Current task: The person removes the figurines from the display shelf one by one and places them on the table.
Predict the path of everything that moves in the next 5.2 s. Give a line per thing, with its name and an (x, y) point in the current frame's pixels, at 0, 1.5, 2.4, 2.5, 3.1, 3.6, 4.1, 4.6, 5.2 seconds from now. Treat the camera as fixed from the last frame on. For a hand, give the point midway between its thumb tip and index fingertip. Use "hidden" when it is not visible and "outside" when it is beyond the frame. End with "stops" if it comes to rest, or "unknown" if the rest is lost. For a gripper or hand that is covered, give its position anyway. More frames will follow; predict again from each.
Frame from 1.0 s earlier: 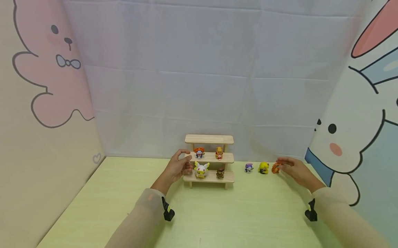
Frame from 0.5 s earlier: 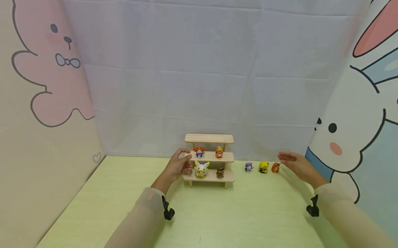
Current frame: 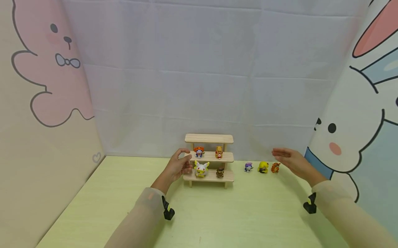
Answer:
orange and yellow figurine: (219, 152) (219, 152) (219, 152) (219, 152) (219, 152) (218, 152) (218, 152) (219, 153) (227, 154)
right hand: (274, 153) (244, 152) (226, 153) (225, 153) (219, 150) (217, 149) (217, 150) (219, 150) (226, 150)

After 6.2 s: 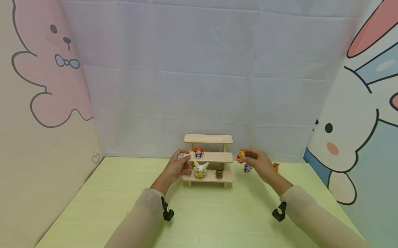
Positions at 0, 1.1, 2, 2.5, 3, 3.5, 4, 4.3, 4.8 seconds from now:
orange and yellow figurine: (241, 156) (247, 172) (248, 178) (248, 178) (248, 178) (248, 178) (248, 178) (248, 178) hidden
right hand: (240, 153) (247, 169) (248, 175) (249, 173) (249, 164) (242, 156) (227, 154) (219, 154) (207, 152)

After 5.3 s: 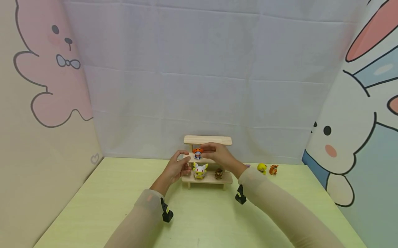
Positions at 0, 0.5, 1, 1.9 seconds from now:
red-haired white and purple figurine: (198, 153) (198, 152) (198, 152) (208, 152)

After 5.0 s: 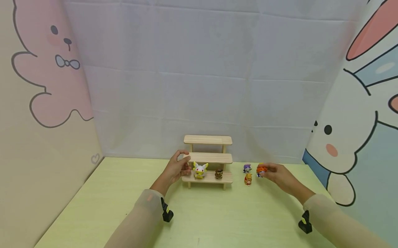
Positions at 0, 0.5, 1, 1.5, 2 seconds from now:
red-haired white and purple figurine: (262, 171) (264, 179) stops
right hand: (258, 170) (260, 178) (261, 179) (261, 178) (263, 175)

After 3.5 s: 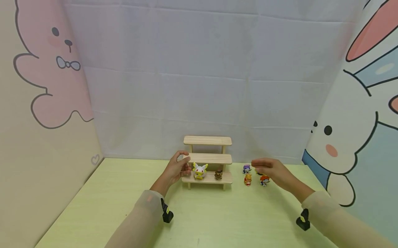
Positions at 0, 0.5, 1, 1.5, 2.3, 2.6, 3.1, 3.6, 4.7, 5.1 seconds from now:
dark brown figurine: (218, 175) (218, 175) (218, 175) (218, 175) (218, 175) (220, 175) (226, 175) (239, 173) (273, 172) (276, 176)

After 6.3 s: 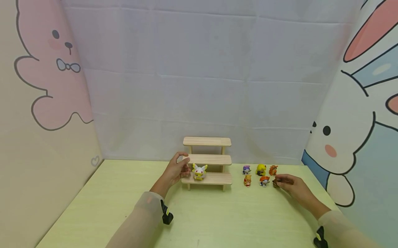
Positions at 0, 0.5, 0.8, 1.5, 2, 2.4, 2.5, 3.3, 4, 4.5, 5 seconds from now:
right hand: (274, 180) (275, 178) (276, 175) (268, 165) (250, 166) (233, 170) (228, 172) (210, 174) (198, 173) (196, 172) (201, 173)

